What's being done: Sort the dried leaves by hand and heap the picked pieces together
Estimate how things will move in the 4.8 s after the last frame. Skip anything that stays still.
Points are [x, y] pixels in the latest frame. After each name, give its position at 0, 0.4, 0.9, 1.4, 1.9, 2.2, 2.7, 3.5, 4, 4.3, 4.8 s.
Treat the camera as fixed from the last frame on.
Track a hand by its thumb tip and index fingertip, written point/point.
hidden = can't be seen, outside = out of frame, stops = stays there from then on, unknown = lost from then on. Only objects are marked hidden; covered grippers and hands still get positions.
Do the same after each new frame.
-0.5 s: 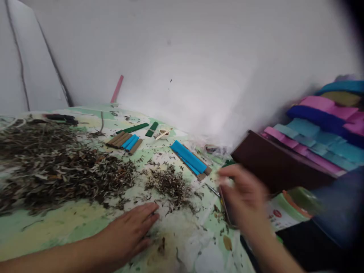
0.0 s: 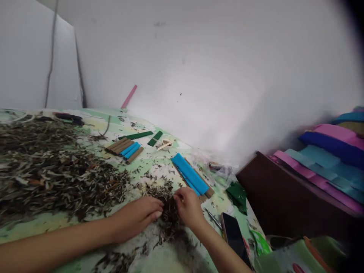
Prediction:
small heap of dried leaf pieces: [169, 209] [162, 199] [162, 198] [161, 194] [160, 194] [161, 194] [161, 195] [162, 191] [163, 194] [164, 199] [159, 191]
left hand: [158, 211]/[164, 213] [158, 195]/[156, 196] [153, 195]/[148, 201] [156, 199]/[153, 204] [155, 195]/[152, 201] [153, 192]/[152, 198] [155, 206]/[151, 212] [156, 219]/[147, 225] [149, 229]/[147, 234] [160, 232]/[142, 239] [156, 204]/[147, 225]
right hand: [177, 197]/[174, 200] [164, 189]/[163, 195] [167, 190]/[165, 197] [159, 197]/[158, 204] [162, 196]/[161, 204] [164, 196]/[164, 204] [159, 202]/[159, 210] [163, 206]/[162, 212] [168, 189]/[165, 196] [175, 184]/[170, 179] [177, 180]/[176, 180]

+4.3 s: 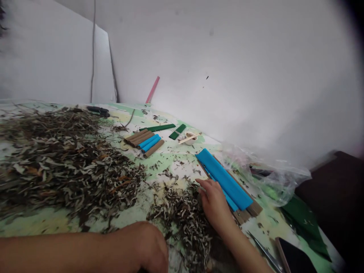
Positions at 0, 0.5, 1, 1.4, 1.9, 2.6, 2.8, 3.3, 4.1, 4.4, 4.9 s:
small heap of dried leaf pieces: [187, 216] [177, 204] [177, 204] [177, 204] [177, 204] [177, 204] [173, 205] [174, 206] [182, 205] stops
left hand: outside [172, 225]/[158, 256] [172, 210]/[169, 207] [171, 205]/[170, 199] [174, 205]/[165, 213] [165, 209]/[157, 229] [165, 191]/[161, 202] [165, 189]/[160, 199] [169, 207]/[166, 212] [168, 203]/[163, 210] [167, 208]/[160, 215]
right hand: [202, 187]/[195, 180] [204, 183]/[203, 183] [177, 213]/[175, 222] [181, 210]/[179, 218] [182, 211]/[180, 221] [171, 224]/[170, 226] [175, 213]/[178, 217] [187, 213]/[182, 215] [173, 213]/[169, 209] [178, 206]/[175, 211] [177, 209]/[178, 218]

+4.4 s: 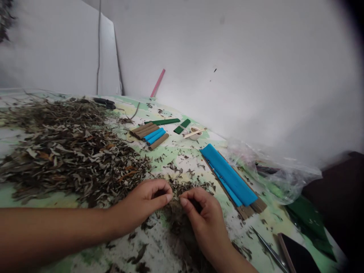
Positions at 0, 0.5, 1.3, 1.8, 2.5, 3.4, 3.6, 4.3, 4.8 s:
left hand: [174, 196]/[168, 203] [173, 201]/[165, 207] [174, 201]/[177, 200] [173, 200]/[178, 199] [49, 83]/[83, 89] [56, 268]/[46, 253] [147, 268]/[146, 258] [180, 266]/[169, 269] [179, 268]/[185, 256]
right hand: [183, 200]/[180, 205] [182, 203]/[183, 212] [179, 206]/[178, 210] [185, 208]/[179, 212] outside/[193, 263] [177, 256]/[178, 244] [186, 253]/[183, 250] outside outside

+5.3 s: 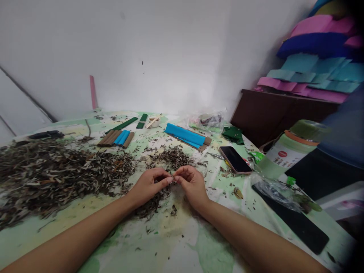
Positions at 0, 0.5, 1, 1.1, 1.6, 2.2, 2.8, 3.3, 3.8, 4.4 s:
dried leaf sprig: [173, 179] [172, 179] [168, 182] [167, 184] hidden hidden hidden hidden hidden hidden
left hand: [172, 179]/[172, 183] [170, 177]/[169, 182] [166, 185]/[161, 190] [164, 184]/[160, 190] [170, 181]/[169, 183] [168, 174]/[166, 179] [170, 181]/[170, 182] [168, 178]/[167, 183] [162, 179]/[162, 184] [166, 188]/[170, 187]
right hand: [174, 177]/[178, 175] [175, 177]/[177, 175] [175, 177]/[172, 177] [175, 181]/[172, 179] [172, 184]/[170, 186] [174, 178]/[173, 182] [172, 181]/[169, 181] [174, 178]/[172, 182] [177, 175]/[177, 182] [171, 188]/[169, 190]

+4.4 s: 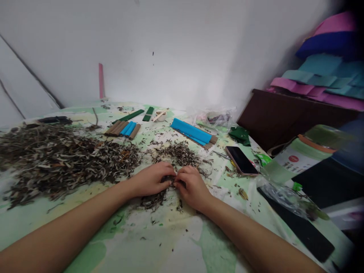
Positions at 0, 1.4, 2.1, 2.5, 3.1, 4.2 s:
small heap of dried leaf pieces: [180, 155] [176, 155] [177, 156] [178, 157] [171, 156] [169, 155]
left hand: [172, 182]/[176, 181] [175, 195]/[175, 196] [173, 175]/[164, 182] [171, 175]/[175, 171] [169, 173]/[172, 173] [169, 163]/[171, 166]
right hand: [176, 183]/[174, 185] [195, 165]/[190, 157] [188, 168]/[183, 166] [186, 171]/[184, 173] [182, 161]/[177, 160] [169, 160]/[171, 161]

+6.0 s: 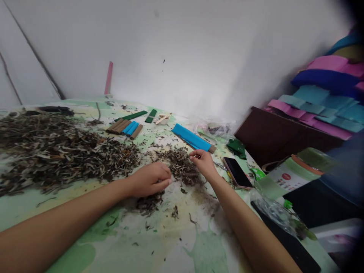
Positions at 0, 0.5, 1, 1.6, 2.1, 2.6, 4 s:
left hand: [173, 181]/[166, 190] [170, 167]/[171, 168] [170, 170]/[165, 174] [167, 163]/[169, 165] [169, 172]/[171, 170] [164, 172]/[166, 165] [164, 189]/[165, 193]
right hand: [191, 158]/[189, 157] [171, 163]/[173, 165] [169, 167]/[172, 170] [178, 159]/[179, 165] [169, 166]/[173, 173] [170, 168]/[174, 174] [185, 166]/[179, 164]

